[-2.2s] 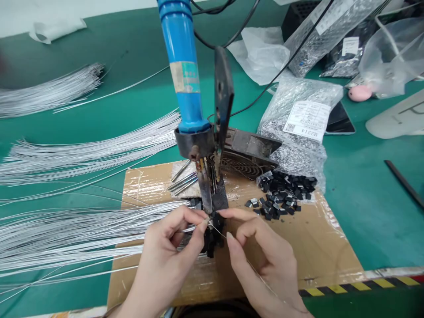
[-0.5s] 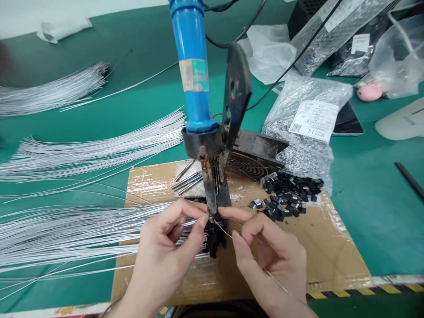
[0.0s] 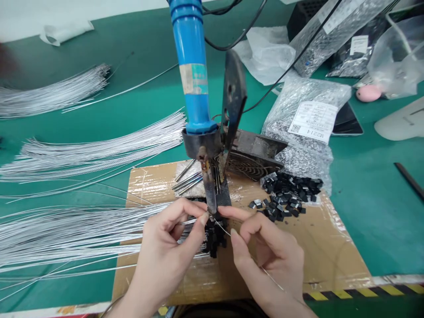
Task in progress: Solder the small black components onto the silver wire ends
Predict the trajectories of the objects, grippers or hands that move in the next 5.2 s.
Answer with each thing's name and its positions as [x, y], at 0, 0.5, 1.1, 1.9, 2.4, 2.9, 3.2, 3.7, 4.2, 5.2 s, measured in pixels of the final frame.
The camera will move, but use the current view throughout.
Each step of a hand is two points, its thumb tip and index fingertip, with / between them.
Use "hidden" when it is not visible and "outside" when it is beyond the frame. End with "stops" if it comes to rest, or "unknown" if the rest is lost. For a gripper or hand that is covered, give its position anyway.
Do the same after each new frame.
thin solder wire: [250, 256] [252, 257] [253, 260] [253, 261] [253, 261] [252, 262] [252, 263] [252, 263] [252, 264] [252, 269]

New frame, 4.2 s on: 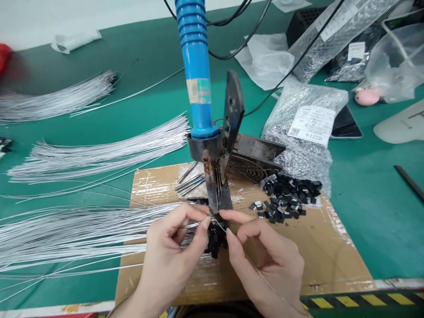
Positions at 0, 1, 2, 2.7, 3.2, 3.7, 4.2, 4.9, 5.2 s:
thin solder wire: [252, 263] [252, 267] [251, 269] [250, 269] [250, 268] [255, 266] [309, 243] [308, 244] [321, 251]
pair of silver wires: [89, 185] [89, 185] [89, 185] [89, 185] [89, 185] [89, 185] [89, 185] [85, 181] [66, 226]
left hand: [210, 220]/[212, 229] [210, 220]/[210, 229] [210, 221]/[212, 232] [210, 222]/[213, 231] [209, 222]/[212, 232] [204, 224]/[208, 232] [155, 183]/[158, 178] [135, 167]/[138, 166] [122, 209]/[121, 215]
right hand: [231, 236]/[237, 254] [229, 238]/[235, 252] [229, 236]/[233, 250] [229, 236]/[233, 249] [228, 236]/[231, 247] [234, 236]/[239, 250] [287, 214]/[294, 227] [281, 216]/[288, 225] [295, 215]/[296, 219]

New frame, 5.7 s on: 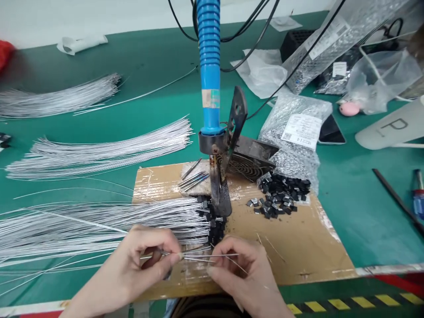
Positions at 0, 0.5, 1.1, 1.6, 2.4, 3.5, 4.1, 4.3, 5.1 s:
thin solder wire: [244, 270] [248, 254] [246, 261] [261, 250] [251, 246] stops
pair of silver wires: [129, 234] [127, 235] [133, 233] [138, 243] [140, 240] stops
left hand: [180, 250]/[174, 273] [176, 242]/[170, 263] [208, 254]/[215, 255] [210, 235]/[209, 251] [211, 233]/[209, 249] [213, 236]/[211, 252] [210, 233]/[211, 247] [210, 233]/[212, 245] [208, 228]/[207, 237]
right hand: [207, 267]/[213, 270] [222, 248]/[232, 264] [223, 251]/[226, 268] [242, 228]/[223, 238] [220, 236]/[214, 242] [221, 235]/[218, 248] [223, 232]/[219, 246] [224, 230]/[220, 242] [223, 227]/[213, 226]

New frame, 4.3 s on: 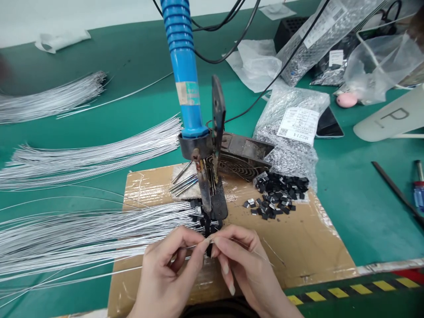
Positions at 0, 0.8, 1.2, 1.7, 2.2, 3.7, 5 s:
thin solder wire: [246, 253] [248, 253] [248, 254] [249, 254] [250, 254] [250, 251] [285, 249]
left hand: [204, 241]/[207, 253] [201, 236]/[201, 245] [201, 237]/[203, 248] [203, 238]/[204, 250] [202, 237]/[202, 247] [205, 241]/[206, 253] [202, 241]/[204, 242]
right hand: [218, 238]/[214, 251] [217, 235]/[207, 233] [214, 240]/[206, 239] [216, 234]/[210, 242] [216, 237]/[207, 237] [215, 239]/[212, 253] [251, 206]/[252, 208]

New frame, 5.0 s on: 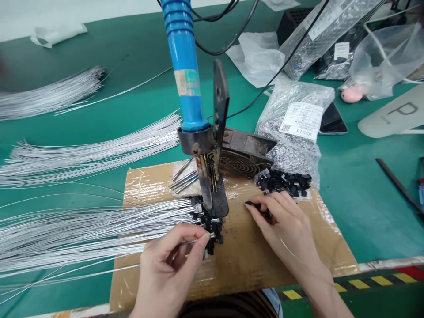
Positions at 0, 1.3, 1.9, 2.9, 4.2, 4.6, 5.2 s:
thin solder wire: [286, 246] [261, 248] [257, 256] [260, 242] [250, 251] stops
pair of silver wires: [126, 254] [129, 252] [130, 251] [130, 242] [130, 237] stops
small black component: [248, 203] [211, 231] [213, 231] [209, 219] [208, 215] stops
left hand: [203, 238]/[205, 239] [206, 237]/[208, 246] [210, 235]/[211, 246] [204, 223]/[205, 233] [203, 216]/[203, 223] stops
right hand: [252, 203]/[252, 205] [224, 226]/[221, 228] [218, 231]/[212, 234] [276, 251]/[252, 249] [227, 229]/[235, 242] stops

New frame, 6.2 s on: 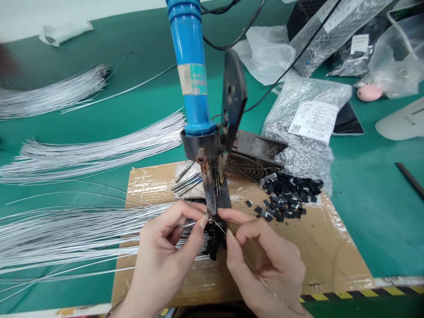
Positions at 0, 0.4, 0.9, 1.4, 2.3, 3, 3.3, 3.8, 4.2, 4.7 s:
right hand: [229, 239]/[234, 254] [228, 240]/[235, 253] [228, 239]/[235, 252] [229, 238]/[234, 250] [227, 237]/[230, 250] [229, 237]/[231, 249] [227, 236]/[227, 248] [228, 234]/[226, 243] stops

